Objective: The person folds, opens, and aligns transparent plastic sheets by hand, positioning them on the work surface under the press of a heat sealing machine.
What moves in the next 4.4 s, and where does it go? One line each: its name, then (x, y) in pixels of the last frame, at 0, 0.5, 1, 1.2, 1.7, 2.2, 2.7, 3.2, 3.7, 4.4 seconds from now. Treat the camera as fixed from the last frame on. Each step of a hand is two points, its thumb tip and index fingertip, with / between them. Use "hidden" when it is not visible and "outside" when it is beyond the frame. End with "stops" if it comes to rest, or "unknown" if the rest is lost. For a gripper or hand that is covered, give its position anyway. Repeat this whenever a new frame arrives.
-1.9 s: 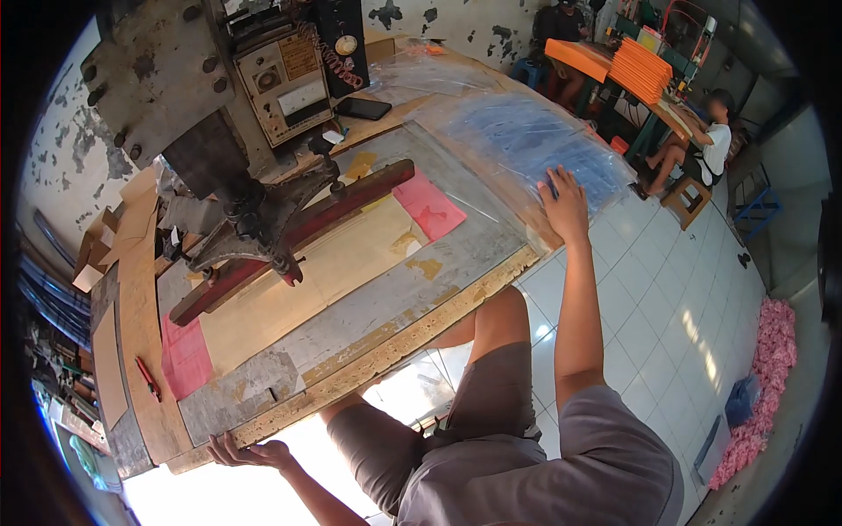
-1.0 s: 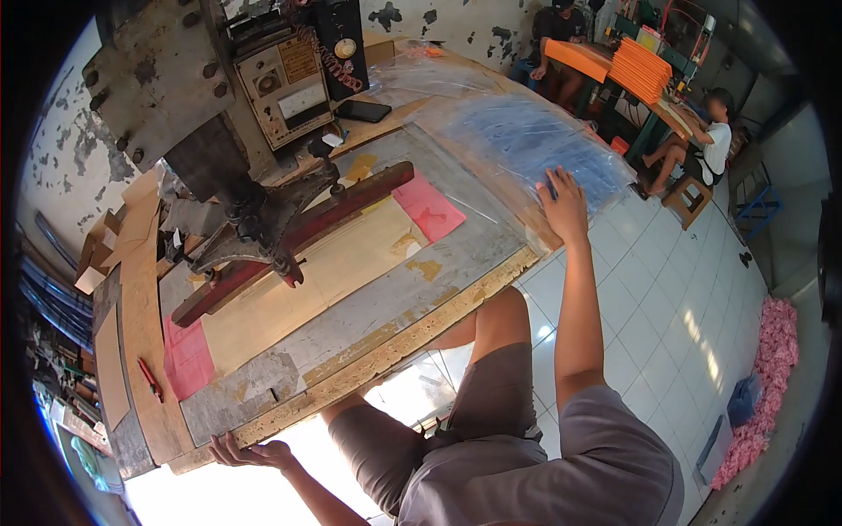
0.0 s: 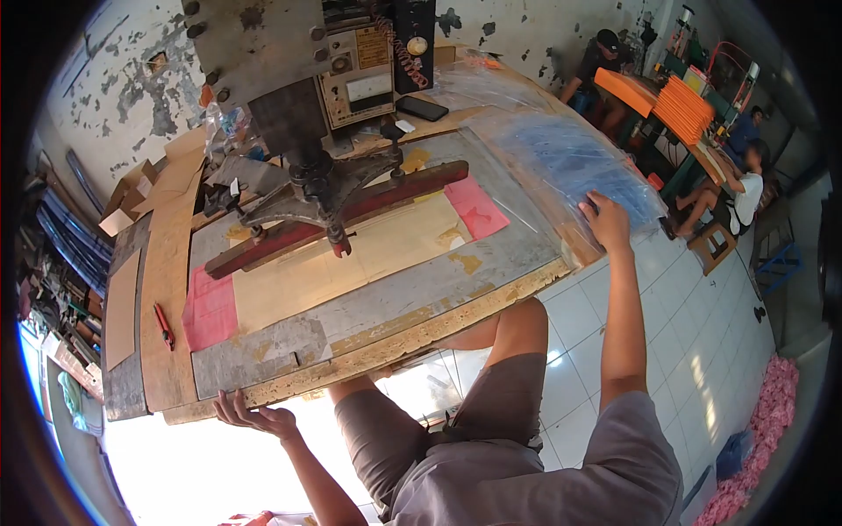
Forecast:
transparent plastic sheet: (579, 171) (582, 177) (593, 179) (626, 152) (609, 216) (549, 282) (515, 349) (433, 388) stops
left hand: (258, 411)/(236, 391) (259, 411)/(236, 391) (259, 409)/(236, 391) (259, 410)/(236, 391) (263, 410)/(243, 385) (489, 335)/(474, 300) (416, 371)/(424, 357) (371, 424)/(376, 401) (401, 417)/(394, 399) (387, 402)/(385, 392)
right hand: (580, 207)/(589, 194) (588, 216)/(590, 198) (627, 179)/(623, 182) (665, 150)/(656, 150) (675, 138)/(657, 123) (626, 233)/(615, 187) (588, 405)/(593, 340) (479, 411)/(482, 347) (455, 438)/(430, 389) (461, 386)/(442, 373)

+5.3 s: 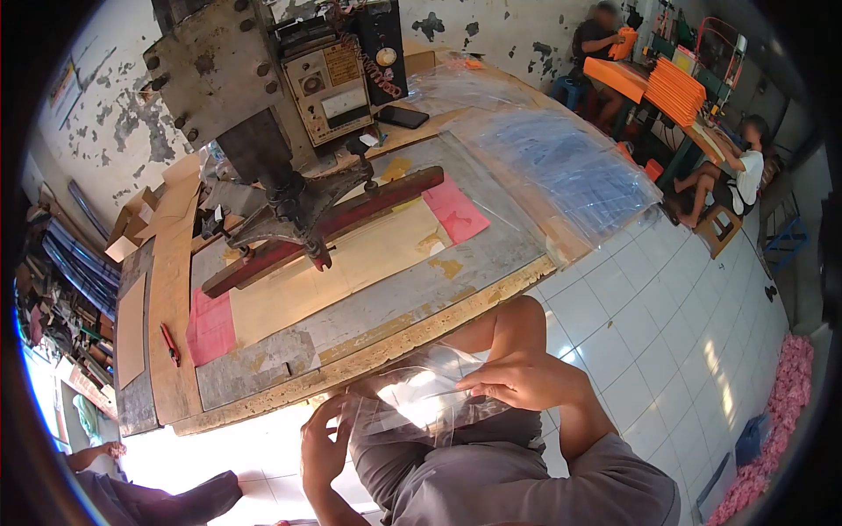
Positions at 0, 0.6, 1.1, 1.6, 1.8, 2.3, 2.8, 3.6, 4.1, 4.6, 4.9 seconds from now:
transparent plastic sheet: (414, 397) (416, 398) (423, 401) (381, 348) (386, 361) (422, 378) (423, 378) (442, 413) (464, 371) (450, 371) (462, 369)
left hand: (350, 419)/(346, 398) (351, 426)/(345, 404) (341, 439)/(345, 413) (253, 371)/(254, 366) (259, 385)/(245, 365) (378, 368)/(369, 359) (390, 384)/(394, 375) (368, 428)/(374, 398) (377, 381)/(373, 387) (375, 364)/(385, 375) (406, 365)/(416, 373)
right hand: (478, 396)/(461, 386) (498, 382)/(479, 374) (512, 383)/(492, 380) (527, 268)/(523, 263) (520, 277)/(521, 276) (512, 288)/(509, 287) (510, 301)/(505, 290) (557, 338)/(544, 328) (598, 301)/(596, 299) (594, 287)/(594, 280) (518, 353)/(522, 339)

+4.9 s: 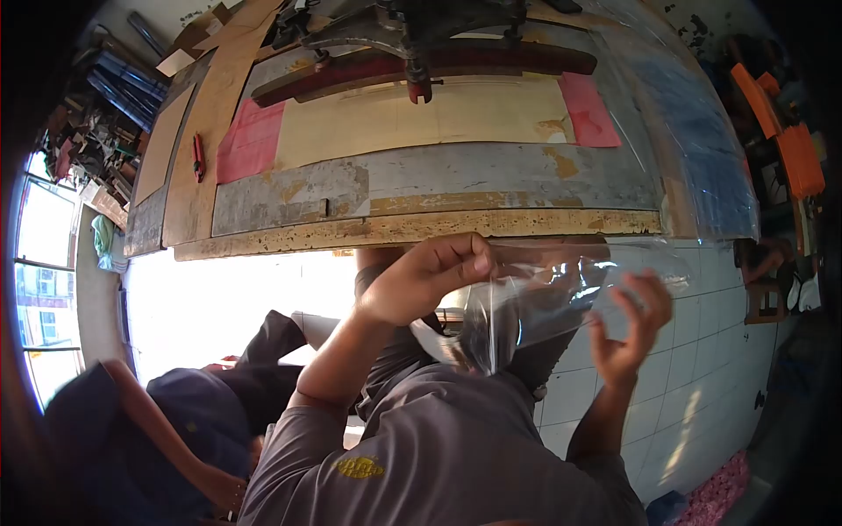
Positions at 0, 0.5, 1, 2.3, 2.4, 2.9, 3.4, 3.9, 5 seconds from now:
transparent plastic sheet: (546, 296) (543, 290) (525, 301) (498, 332) (497, 324) (487, 318) (533, 319) (483, 301) (431, 225)
left hand: (484, 261)/(488, 273) (498, 267)/(501, 287) (501, 317)/(510, 299) (463, 318)/(457, 303) (440, 306)/(432, 293) (383, 275)/(364, 270) (416, 258)/(401, 223) (343, 253)/(320, 194) (329, 175)/(326, 145)
right hand: (600, 305)/(613, 293) (576, 307)/(569, 312) (533, 347)/(553, 281) (540, 288)/(538, 273) (565, 280)/(563, 268) (674, 285)/(667, 268) (734, 263)/(723, 244) (695, 208)/(682, 192) (553, 151)/(551, 141)

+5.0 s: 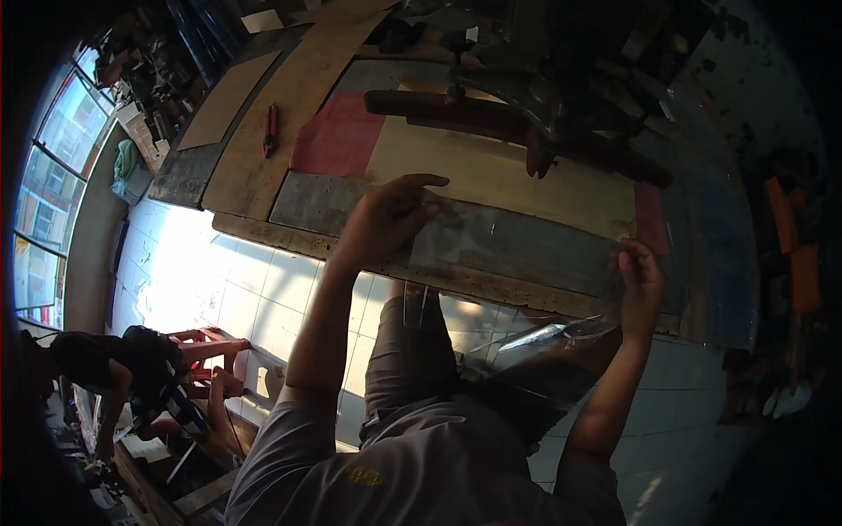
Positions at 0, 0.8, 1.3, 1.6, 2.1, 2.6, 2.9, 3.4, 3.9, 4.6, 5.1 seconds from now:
transparent plastic sheet: (513, 289) (514, 341) (510, 376) (512, 381) (510, 381) (497, 348) (482, 330) (487, 334) (485, 312) (508, 333) (515, 337)
left hand: (436, 213)/(440, 182) (485, 274)/(486, 256) (516, 310)/(521, 291) (521, 317)/(528, 295) (520, 317)/(519, 301) (462, 241)/(472, 226) (430, 202)/(439, 189) (445, 214)/(453, 198) (388, 163)/(398, 152) (379, 202)/(388, 188) (378, 207)/(390, 195)
right hand: (624, 253)/(622, 242) (614, 349)/(619, 297) (541, 344)/(542, 327) (537, 353)/(546, 331) (535, 352)/(546, 334) (562, 348)/(582, 311) (568, 346)/(587, 304) (541, 345)/(548, 305) (613, 304)/(610, 302) (634, 301)/(638, 299) (647, 310)/(665, 280)

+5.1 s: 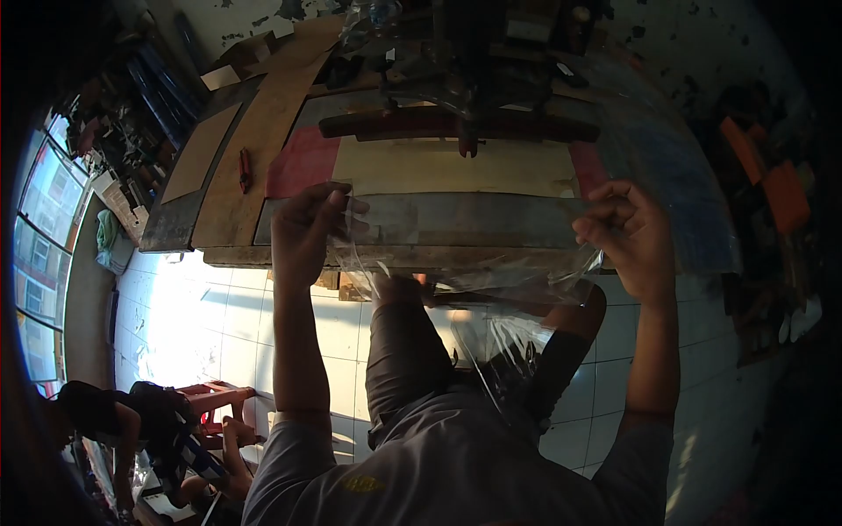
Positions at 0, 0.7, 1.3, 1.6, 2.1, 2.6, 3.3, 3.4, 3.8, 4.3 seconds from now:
transparent plastic sheet: (467, 274) (480, 258) (473, 241) (470, 243) (480, 238) stops
left hand: (337, 193)/(346, 187) (391, 165)/(387, 158) (387, 168)/(391, 160) (387, 167)/(393, 156) stops
right hand: (581, 223)/(591, 195) (554, 165)/(556, 160) (544, 170)/(538, 161) (545, 176)/(538, 162) (547, 164)/(539, 150) (554, 166)/(543, 151) stops

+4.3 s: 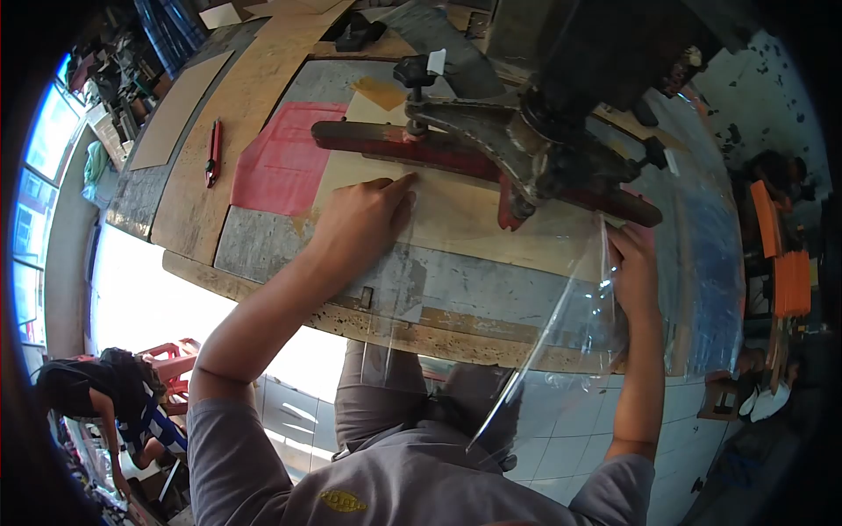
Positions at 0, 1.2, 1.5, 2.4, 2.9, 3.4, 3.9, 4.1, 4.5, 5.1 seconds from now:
transparent plastic sheet: (493, 289) (503, 284) (503, 284) (503, 284) (503, 284) (503, 284) (505, 281) (509, 298) (516, 327) (479, 360)
left hand: (399, 203)/(412, 180) (340, 304)/(293, 304) (338, 309)/(294, 303) (339, 305)/(294, 304) (341, 305)/(294, 304) (334, 308)/(297, 302) (329, 313)/(297, 303) (316, 330)/(289, 314) (430, 425)/(449, 388) (477, 503)/(577, 406)
right hand: (607, 239)/(602, 220) (606, 382)/(645, 357) (612, 379)/(642, 355) (612, 380)/(640, 355) (616, 384)/(642, 360) (631, 358)/(635, 334) (600, 333)/(612, 307) (603, 374)/(620, 341) (586, 432)/(605, 410) (564, 464)/(584, 439)

